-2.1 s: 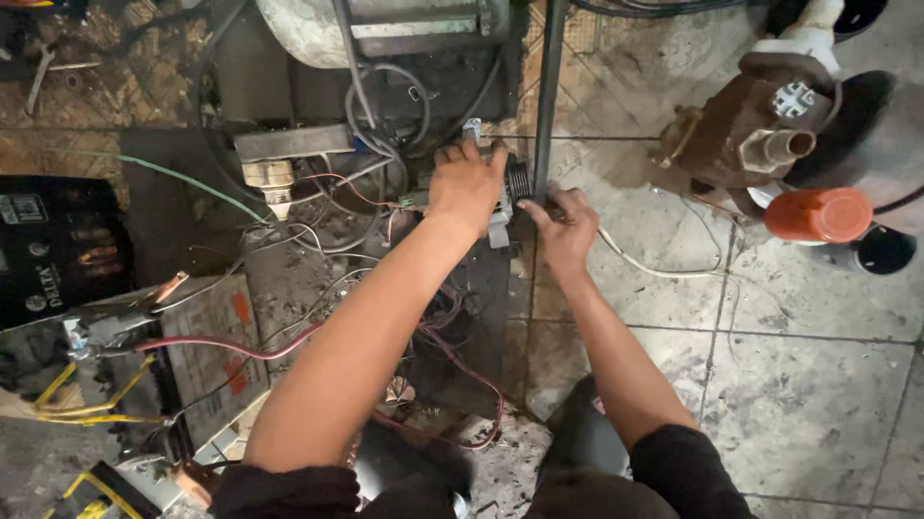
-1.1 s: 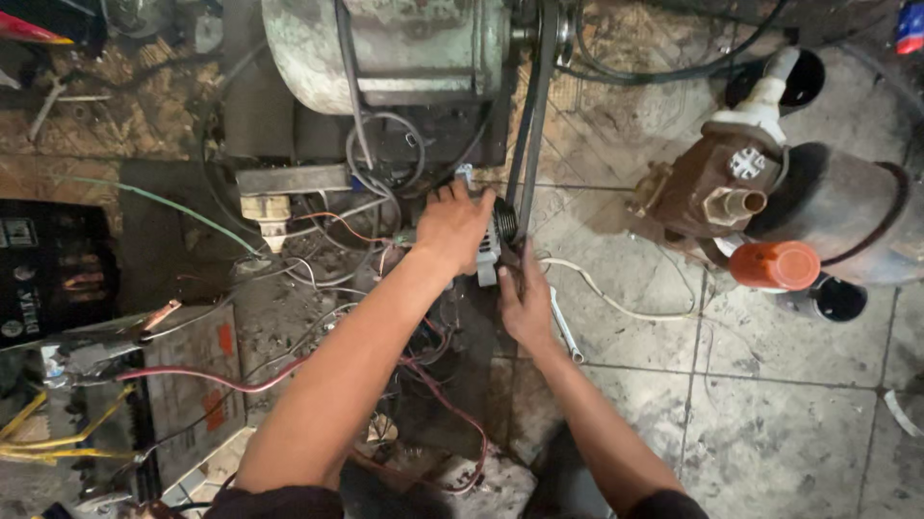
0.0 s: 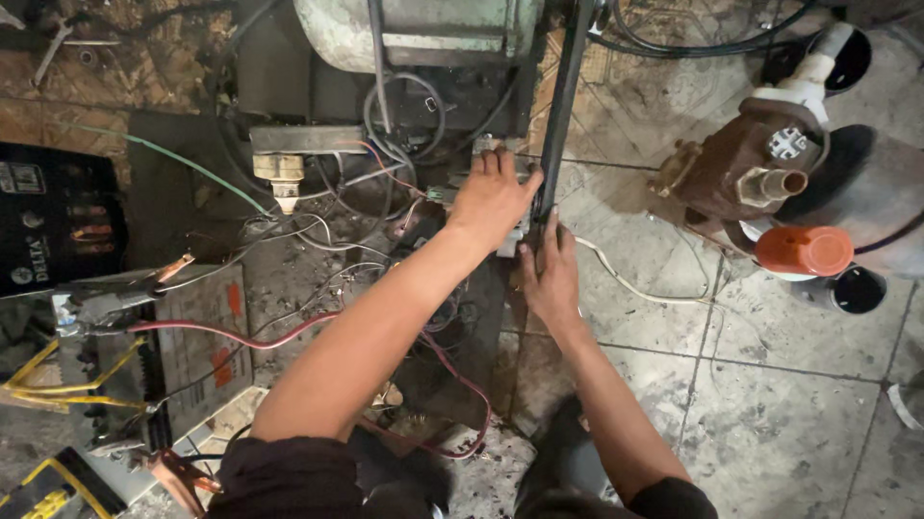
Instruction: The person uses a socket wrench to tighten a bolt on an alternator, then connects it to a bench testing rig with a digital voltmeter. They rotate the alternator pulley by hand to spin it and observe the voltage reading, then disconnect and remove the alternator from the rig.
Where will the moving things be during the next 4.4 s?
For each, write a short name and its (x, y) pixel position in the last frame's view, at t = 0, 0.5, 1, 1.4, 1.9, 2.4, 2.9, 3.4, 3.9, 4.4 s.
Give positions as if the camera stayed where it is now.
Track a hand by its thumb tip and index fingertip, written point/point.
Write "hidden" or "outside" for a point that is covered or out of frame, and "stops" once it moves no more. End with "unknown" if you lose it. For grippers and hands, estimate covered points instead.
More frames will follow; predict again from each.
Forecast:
silver alternator: (498, 202) (498, 202) (497, 203) (494, 201) (500, 200) (483, 199) (476, 198) stops
left hand: (508, 195)/(529, 165) (516, 196)/(533, 168) (506, 199)/(540, 160) (486, 244)/(494, 150) (485, 244)/(492, 157) (462, 226)/(452, 168) (384, 197)/(394, 158) (364, 188)/(381, 152) (306, 184)/(324, 151) (254, 131)/(256, 130)
right hand: (522, 249)/(555, 210) (530, 242)/(557, 202) (548, 234)/(568, 205) (558, 202)/(553, 187) (525, 226)/(537, 167) (499, 246)/(470, 147) (489, 260)/(460, 157) (478, 247)/(465, 152) (473, 252)/(469, 146) (469, 249)/(464, 149)

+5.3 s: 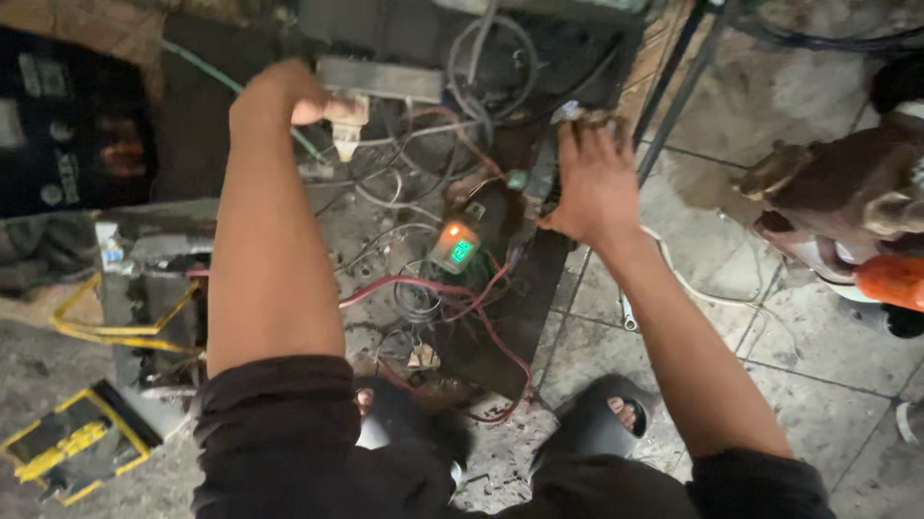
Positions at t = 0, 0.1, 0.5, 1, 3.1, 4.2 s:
left hand: (358, 116)/(309, 95) (362, 123)/(319, 107) (360, 136)/(315, 121) (353, 131)/(314, 116) (520, 56)/(504, 52) (635, 192)/(582, 162)
right hand: (536, 222)/(568, 117) (534, 219)/(568, 123) (538, 218)/(568, 123) (556, 214)/(573, 127) (546, 223)/(571, 124) (548, 222)/(564, 148)

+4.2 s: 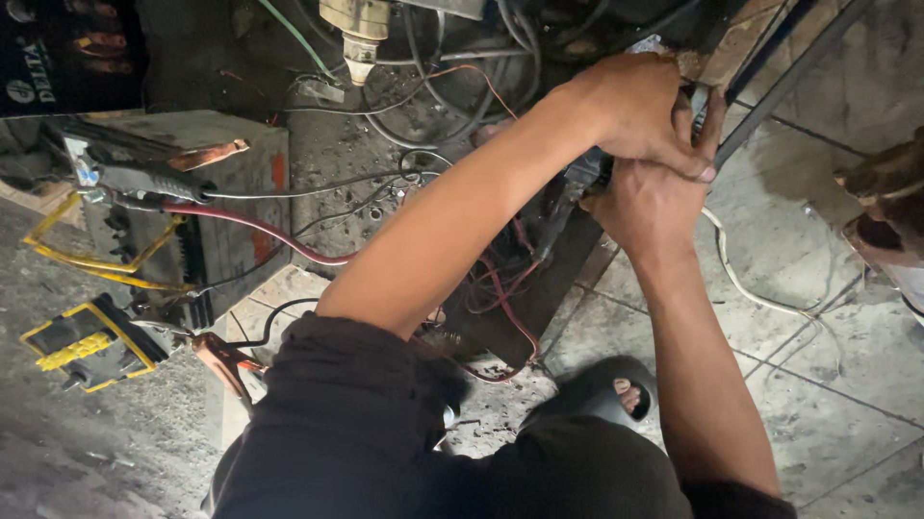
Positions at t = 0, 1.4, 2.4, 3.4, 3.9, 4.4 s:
silver alternator: (635, 123) (632, 129) (637, 135) (640, 146) stops
left hand: (701, 181)/(643, 126) (701, 182)/(646, 114) (703, 179)/(679, 101) (702, 186)/(691, 108) unknown
right hand: (584, 194)/(623, 106) (594, 199)/(619, 119) (610, 189)/(621, 128) (611, 191)/(630, 135) stops

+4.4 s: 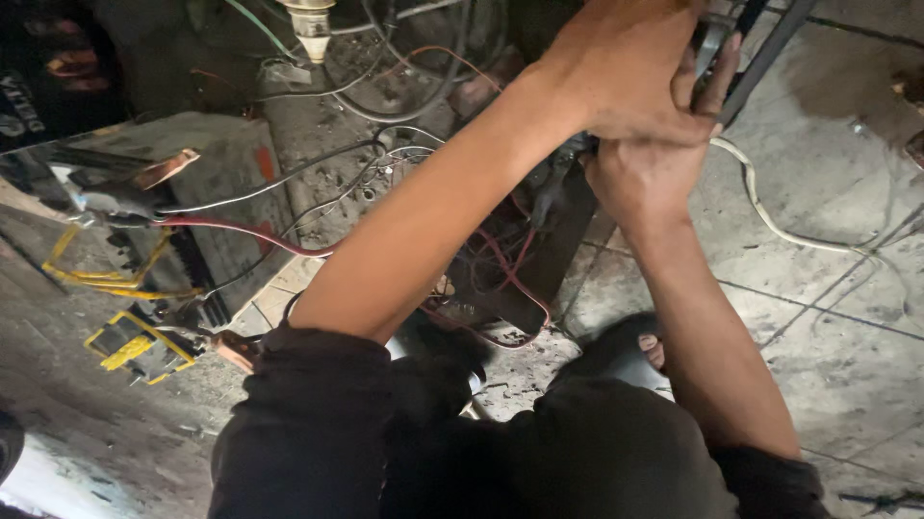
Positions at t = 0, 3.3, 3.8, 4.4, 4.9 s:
silver alternator: (632, 84) (636, 105) stops
left hand: (699, 120)/(703, 5) (740, 107)/(737, 70) (732, 123)/(720, 92) unknown
right hand: (614, 139)/(619, 67) (628, 131)/(650, 60) (635, 141)/(648, 84) (627, 146)/(638, 91) (624, 148)/(633, 87)

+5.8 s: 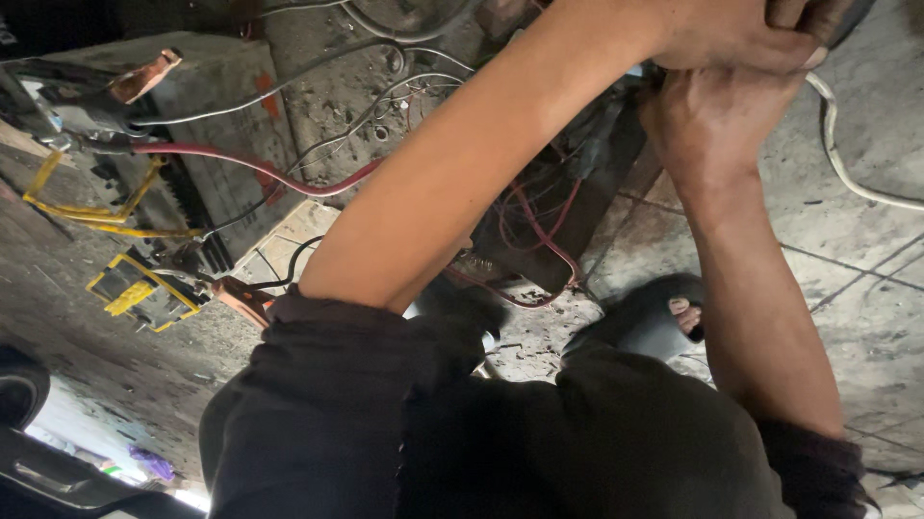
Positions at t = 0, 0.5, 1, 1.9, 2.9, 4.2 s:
right hand: (682, 84)/(713, 12) (686, 78)/(709, 10) (686, 60)/outside (694, 58)/(730, 23) (682, 44)/outside (685, 42)/outside

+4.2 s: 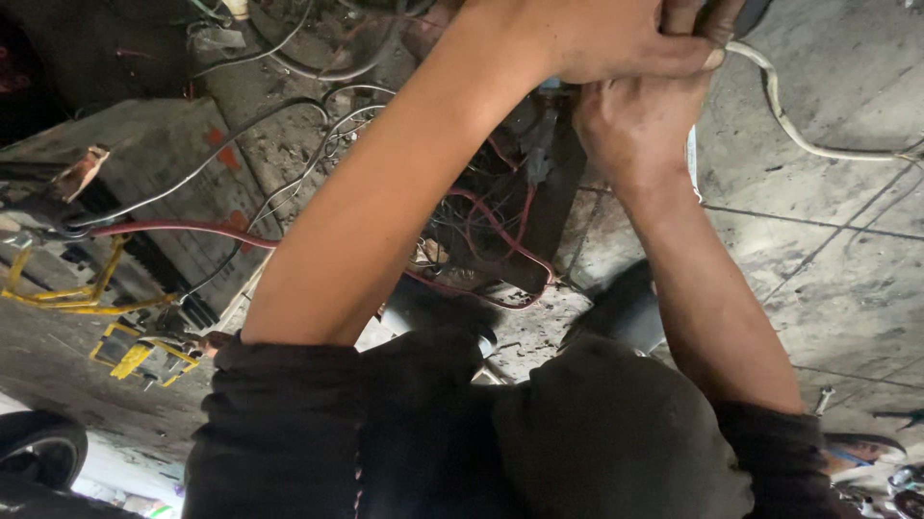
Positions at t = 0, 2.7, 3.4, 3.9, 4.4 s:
silver alternator: (628, 32) outside outside outside outside

